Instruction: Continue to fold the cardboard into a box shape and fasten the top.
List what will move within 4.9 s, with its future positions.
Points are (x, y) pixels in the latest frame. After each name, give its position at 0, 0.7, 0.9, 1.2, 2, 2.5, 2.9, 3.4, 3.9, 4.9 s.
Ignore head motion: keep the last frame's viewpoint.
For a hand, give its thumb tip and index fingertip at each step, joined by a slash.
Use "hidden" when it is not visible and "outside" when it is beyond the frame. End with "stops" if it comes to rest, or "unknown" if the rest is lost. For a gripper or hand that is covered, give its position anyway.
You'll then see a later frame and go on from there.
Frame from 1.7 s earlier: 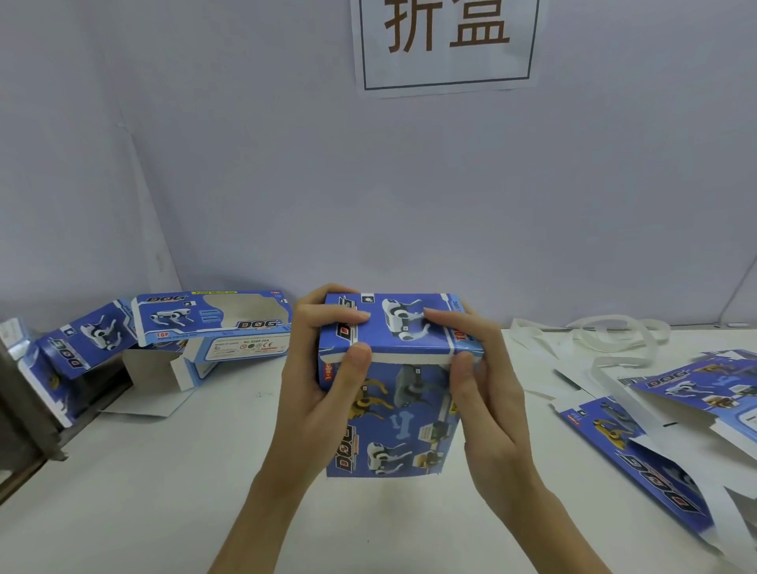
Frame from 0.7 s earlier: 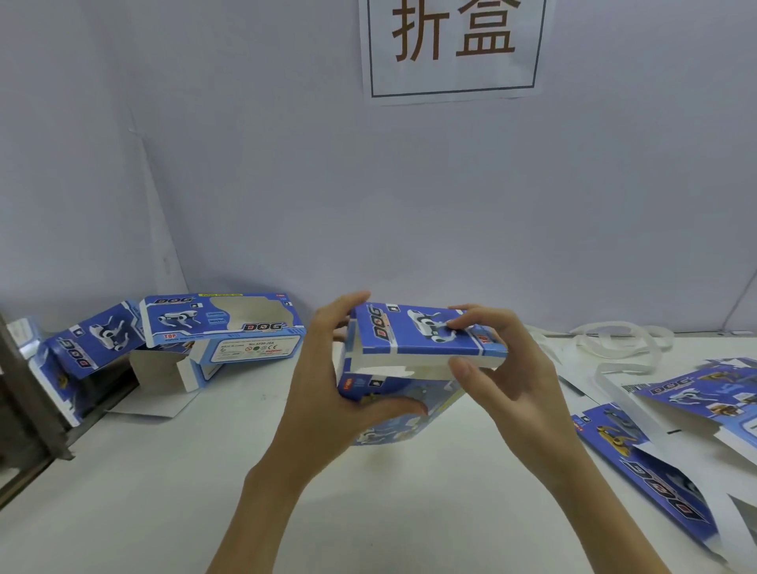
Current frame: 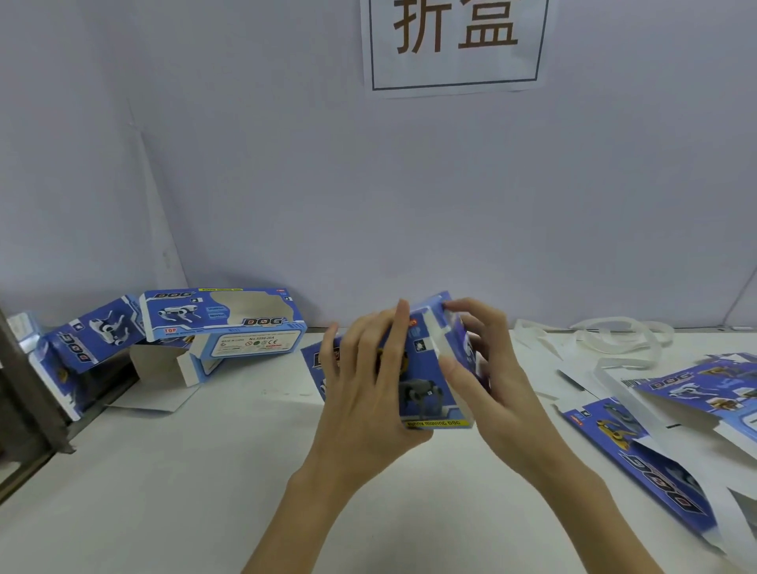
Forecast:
blue robot dog toy box: (396, 367) (394, 369) (391, 373) (392, 378) (387, 386) (371, 390) (366, 398) (364, 410) (365, 417) (365, 421)
left hand: (440, 408)/(394, 303) (446, 409)/(406, 307) (441, 410)/(410, 309) (442, 422)/(430, 317) (453, 442)/(426, 323) (420, 409)/(423, 320) (416, 414)/(426, 339) (410, 420)/(419, 354) (432, 402)/(421, 347) (431, 400)/(398, 337)
right hand: (445, 353)/(454, 304) (458, 344)/(444, 300) (457, 342)/(441, 295) (468, 338)/(450, 294) (466, 336)/(446, 299) (445, 352)/(428, 313) (440, 353)/(419, 319) (434, 362)/(412, 325) (435, 360)/(412, 336) (425, 384)/(412, 342)

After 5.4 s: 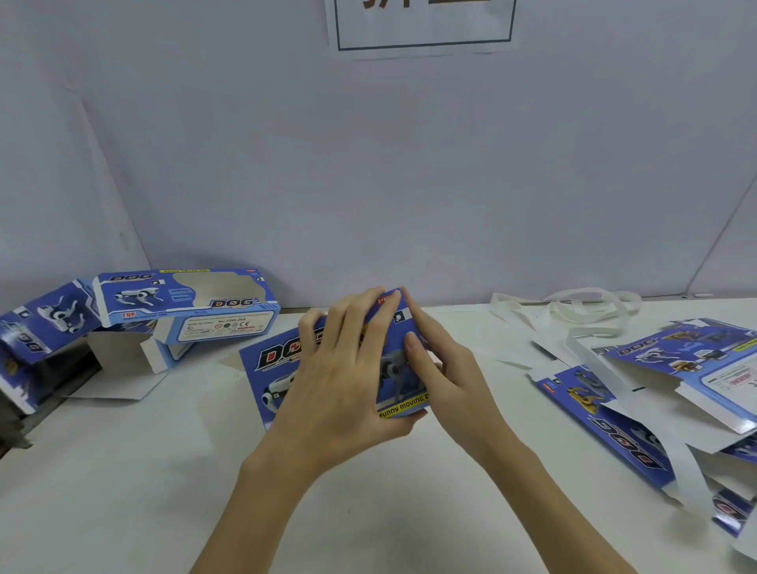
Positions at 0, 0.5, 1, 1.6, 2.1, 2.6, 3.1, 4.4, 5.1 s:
blue robot dog toy box: (341, 365) (385, 314) (381, 298) (398, 307) (376, 294) (367, 320) (350, 326) (356, 309) (401, 361)
left hand: (426, 402)/(387, 298) (422, 383)/(368, 272) (388, 356)/(365, 299) (379, 345)/(359, 305) (330, 340)/(360, 335) (356, 340)/(328, 315) (332, 319)/(333, 317) (342, 319)/(316, 292) (375, 352)/(365, 319)
right hand: (408, 337)/(403, 292) (431, 323)/(470, 262) (422, 325)/(429, 309) (400, 354)/(434, 306) (418, 322)/(397, 317) (400, 360)/(421, 299) (407, 357)/(404, 307) (420, 333)/(423, 287) (424, 348)/(435, 305)

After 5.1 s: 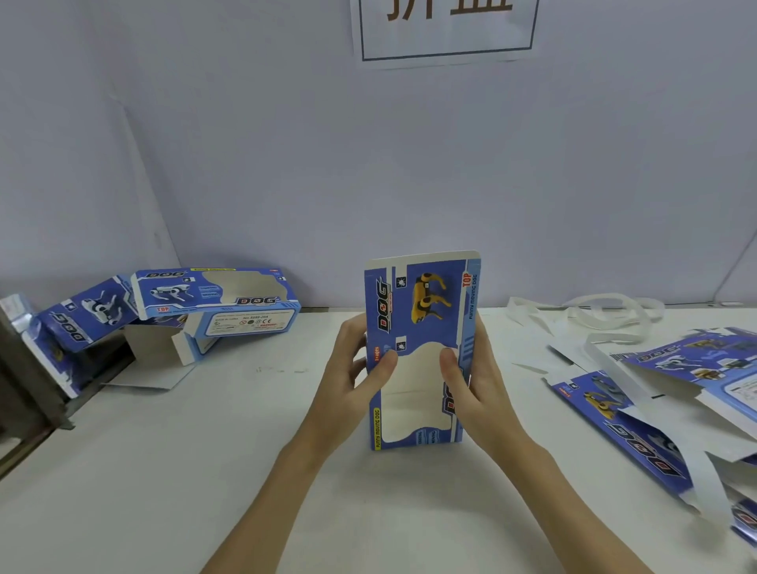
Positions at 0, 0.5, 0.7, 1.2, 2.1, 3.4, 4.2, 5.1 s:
blue robot dog toy box: (418, 359) (416, 359) (417, 360) (413, 359) (420, 388) (424, 392) (423, 400) (393, 411)
left hand: (393, 350)/(384, 318) (392, 334)/(381, 305) (404, 340)/(389, 301) (375, 324)/(341, 285) (397, 337)/(373, 289) (388, 320)/(399, 327) (391, 334)/(381, 326) (363, 306)/(368, 307)
right hand: (440, 347)/(452, 306) (440, 336)/(451, 307) (442, 332)/(469, 289) (406, 356)/(469, 291) (458, 339)/(447, 300) (478, 322)/(455, 327) (488, 331)/(465, 326) (432, 327)/(420, 316)

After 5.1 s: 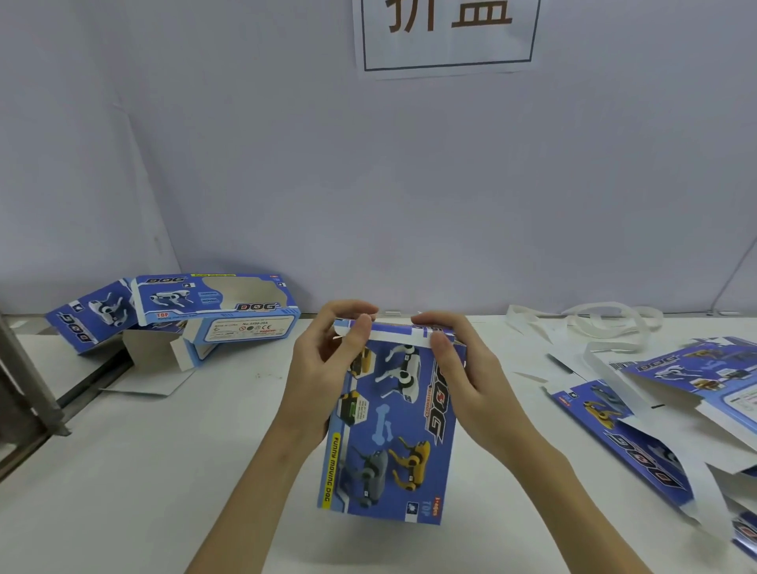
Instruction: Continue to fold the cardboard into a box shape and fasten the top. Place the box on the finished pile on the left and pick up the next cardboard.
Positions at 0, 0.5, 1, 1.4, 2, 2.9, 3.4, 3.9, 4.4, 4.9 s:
blue robot dog toy box: (393, 420) (406, 420) (403, 422) (402, 419) (391, 399) (403, 374) (393, 379) (347, 354) (319, 293) (34, 287)
left hand: (364, 315)/(368, 315) (378, 314)/(375, 323) (379, 323)/(376, 331) (375, 318)/(374, 308) (406, 360)/(355, 286) (381, 337)/(367, 305) (364, 323)/(365, 314) (306, 308)/(308, 299) (236, 348)/(280, 345) (250, 351)/(288, 351)
right hand: (433, 336)/(421, 325) (437, 329)/(431, 329) (429, 331)/(421, 334) (450, 322)/(426, 322) (417, 343)/(416, 316) (419, 348)/(451, 295) (423, 343)/(430, 325) (381, 399)/(390, 348) (364, 310)/(367, 315) (192, 271)/(199, 264)

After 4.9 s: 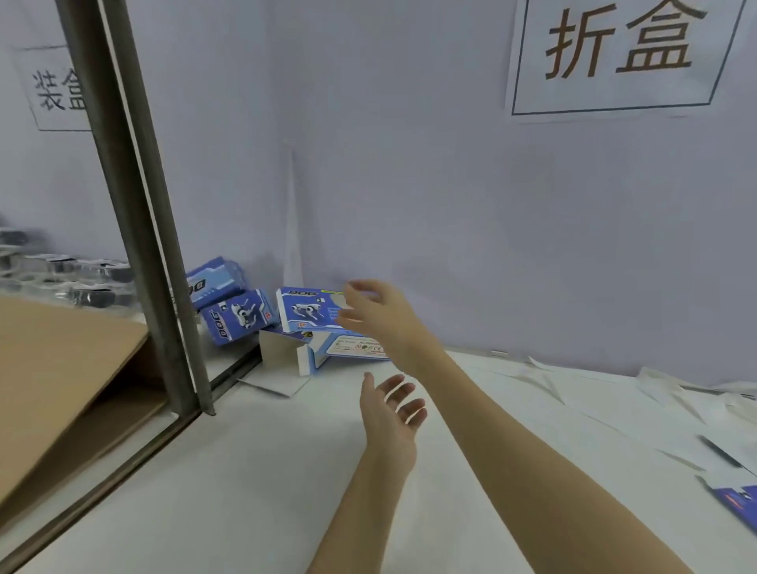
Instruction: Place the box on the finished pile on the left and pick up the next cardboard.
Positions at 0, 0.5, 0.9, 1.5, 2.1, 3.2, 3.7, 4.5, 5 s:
left hand: (374, 371)/(408, 378) (418, 380)/(441, 394) (420, 385)/(442, 397) (440, 392)/(459, 406) (532, 386)/(540, 381) (556, 408)/(501, 346) (536, 399)/(504, 348) (582, 427)/(564, 371) (577, 427)/(528, 330)
right hand: (344, 291)/(345, 285) (625, 444)/(667, 409) outside outside (550, 437)/(547, 395) (578, 433)/(609, 374) (596, 431)/(631, 364) (595, 454)/(648, 398) (624, 422)/(714, 350)

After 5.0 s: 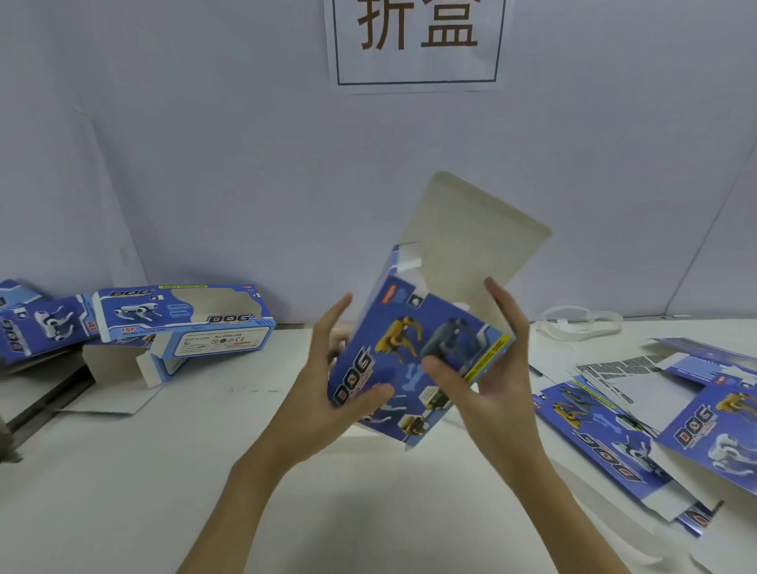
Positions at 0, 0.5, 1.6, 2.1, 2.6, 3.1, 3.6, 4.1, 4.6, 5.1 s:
blue robot dog toy box: (416, 349) (375, 322) (354, 382) (389, 407) (388, 362) (379, 358) (396, 371) (395, 372) (406, 355) (382, 376)
left hand: (389, 376)/(347, 295) (355, 334)/(339, 310) (326, 331)/(305, 289) (341, 326)/(329, 307) (328, 306)/(316, 261) (374, 345)/(334, 295) (354, 329)/(346, 295) (366, 359)/(363, 330) (329, 325)/(326, 282) (358, 333)/(340, 306)
right hand: (424, 362)/(484, 287) (411, 363)/(425, 323) (396, 398)/(425, 311) (442, 336)/(440, 313) (360, 398)/(417, 301) (431, 353)/(441, 319) (406, 376)/(428, 329) (410, 361)/(413, 333) (405, 369)/(449, 304) (431, 358)/(443, 319)

